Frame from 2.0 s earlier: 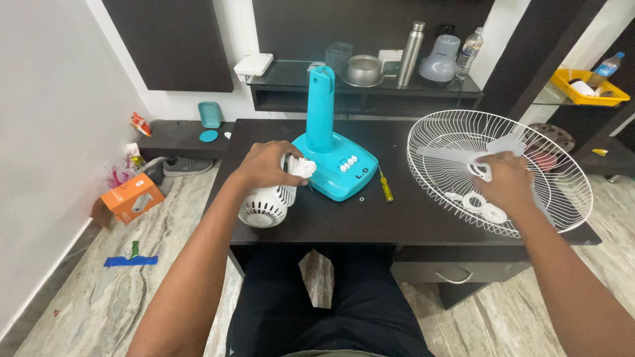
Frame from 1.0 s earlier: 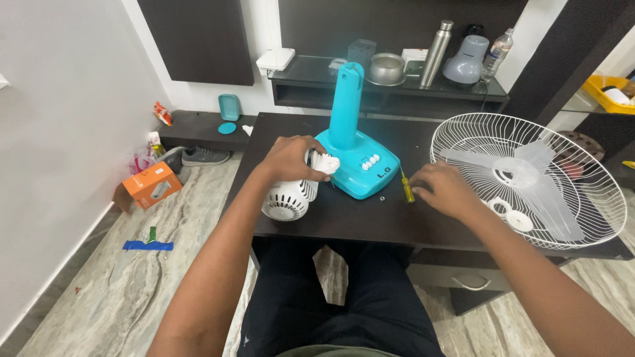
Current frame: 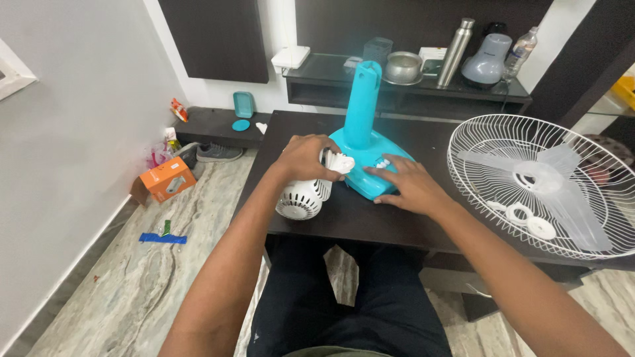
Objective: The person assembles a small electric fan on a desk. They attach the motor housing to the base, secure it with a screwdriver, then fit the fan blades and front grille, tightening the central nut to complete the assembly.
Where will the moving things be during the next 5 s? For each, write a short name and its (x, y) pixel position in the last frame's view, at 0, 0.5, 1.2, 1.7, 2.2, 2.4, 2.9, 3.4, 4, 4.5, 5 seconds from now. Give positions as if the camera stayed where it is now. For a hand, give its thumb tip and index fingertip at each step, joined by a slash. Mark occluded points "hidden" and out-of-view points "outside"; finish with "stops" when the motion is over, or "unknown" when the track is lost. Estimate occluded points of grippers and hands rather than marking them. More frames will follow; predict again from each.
white fan motor housing: (306, 190) (306, 192) (315, 185) (317, 184) (325, 182) (325, 182) (322, 182) (322, 183) (319, 185) (312, 183) (308, 179)
turquoise fan base: (363, 146) (388, 138) (389, 139) (389, 139) (389, 139) (389, 139) (389, 139) (389, 139) (389, 139) (387, 141) (386, 152)
translucent fan blades: (543, 178) (543, 178) (543, 178) (543, 178) (542, 173) (550, 174) (550, 159) (482, 143) (501, 159) (510, 159) (510, 159)
left hand: (339, 182)/(336, 154) (340, 183)/(337, 156) (350, 177)/(345, 149) (350, 175)/(348, 149) (360, 191)/(356, 164) (359, 190)/(357, 163) (357, 189)/(353, 163) (353, 185)/(353, 159) (350, 186)/(350, 159) (343, 183)/(341, 158) (340, 179)/(338, 153)
right hand: (377, 204)/(366, 170) (392, 191)/(388, 160) (396, 209)/(395, 203) (432, 178)/(430, 172) (535, 162)/(530, 164) (522, 187)/(561, 166) (527, 180)/(565, 154) (469, 167)/(486, 138) (478, 168)/(506, 153) (388, 186)/(399, 160) (401, 191)/(407, 168)

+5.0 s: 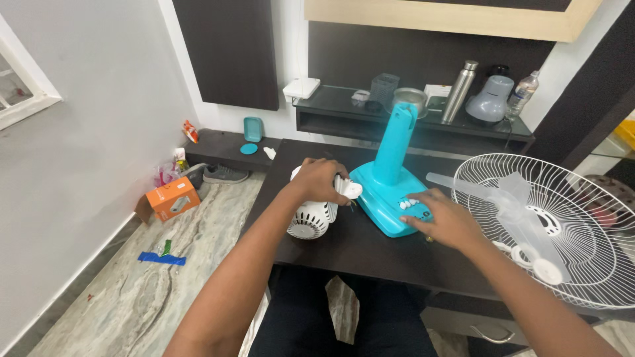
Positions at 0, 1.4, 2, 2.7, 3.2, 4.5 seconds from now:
white fan motor housing: (315, 206) (305, 208) (303, 207) (298, 205) (301, 203) (304, 206)
turquoise fan base: (391, 183) (403, 197) (405, 196) (436, 182) stops
left hand: (345, 207)/(345, 182) (336, 204)/(334, 177) (335, 203)/(331, 176) (330, 202)/(326, 174) (333, 207)/(331, 181) (336, 209)/(332, 181)
right hand: (405, 222)/(411, 200) (369, 158)/(377, 144) (356, 182)/(365, 134) (380, 207)/(366, 176) (377, 209)/(367, 182) (376, 207)/(370, 182)

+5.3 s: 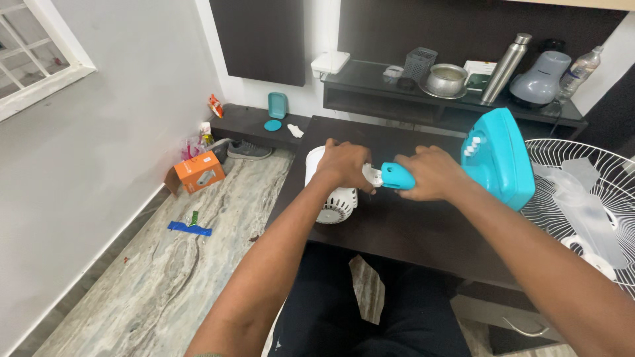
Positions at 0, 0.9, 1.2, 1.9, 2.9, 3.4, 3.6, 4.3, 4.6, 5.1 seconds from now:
turquoise fan base: (477, 169) (471, 174) (467, 174) (468, 177) stops
metal bolt: hidden hidden hidden hidden hidden hidden hidden hidden (568, 205) (418, 166)
right hand: (401, 194)/(401, 169) (391, 206)/(387, 174) (388, 207)/(387, 175) (386, 204)/(388, 175) (431, 228)/(414, 224) (435, 231)/(430, 217) (447, 232)/(444, 219) (533, 229)/(527, 220) (550, 206)/(549, 196) (429, 171)/(429, 161)

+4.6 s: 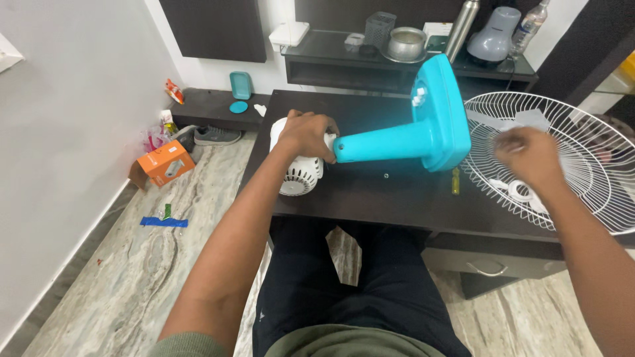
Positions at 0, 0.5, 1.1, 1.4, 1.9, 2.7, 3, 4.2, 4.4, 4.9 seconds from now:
metal bolt: (514, 150) (370, 125) (338, 144) stops
left hand: (328, 166)/(334, 137) (329, 166)/(334, 136) (330, 166)/(333, 137) (330, 166)/(333, 136) (330, 165)/(332, 137) (330, 165)/(332, 136) (331, 165)/(329, 137) (331, 167)/(340, 134) (329, 164)/(328, 123) (325, 196)/(327, 164)
right hand: (499, 152)/(498, 143) (382, 128)/(381, 118) (344, 146)/(341, 139) (346, 150)/(339, 144) (344, 151)/(343, 146) (346, 149)/(342, 140) (344, 152)/(346, 142) (389, 189)/(382, 182) (386, 186)/(383, 180) (391, 184)/(386, 173)

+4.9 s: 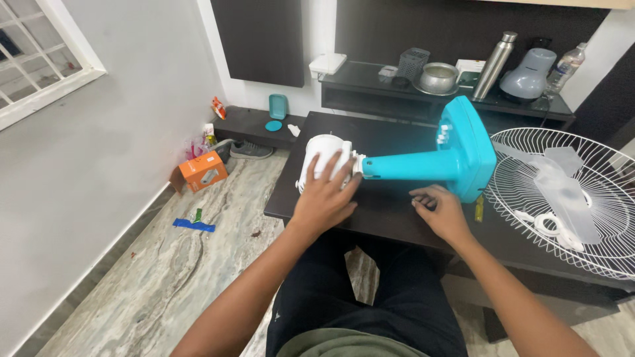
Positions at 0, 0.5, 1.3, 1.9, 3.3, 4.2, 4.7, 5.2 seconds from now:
white fan motor housing: (325, 166) (321, 161) (329, 178) stops
turquoise fan base: (444, 162) (444, 162) (454, 137) stops
small metal nut: (414, 202) (400, 188) (377, 164) (373, 159) hidden (375, 159) hidden hidden
left hand: (353, 207)/(358, 176) (364, 178)/(368, 155) (367, 151)/(365, 137) stops
right hand: (416, 202)/(412, 192) (388, 190)/(386, 189) (375, 164)/(376, 161) (373, 156)/(377, 156) (372, 155)/(366, 159) (375, 156)/(366, 162) (374, 158)/(363, 162) (379, 161)/(366, 163)

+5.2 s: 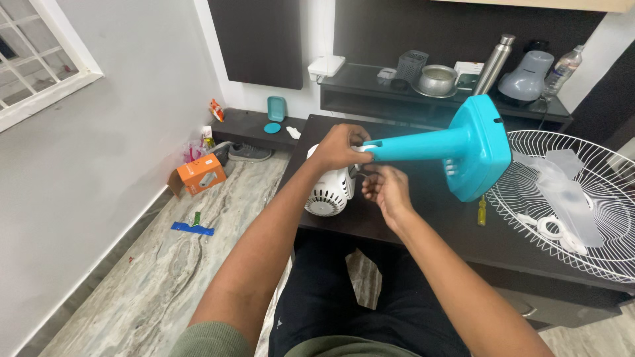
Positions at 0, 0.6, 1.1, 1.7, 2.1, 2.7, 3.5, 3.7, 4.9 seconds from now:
right hand: (379, 166)/(367, 169) (386, 168)/(372, 165) (381, 171)/(367, 165) (385, 166)/(373, 165) (378, 168)/(370, 165) (382, 178)/(378, 164) (382, 183)/(377, 163) (381, 181)/(375, 162) (374, 182)/(374, 164)

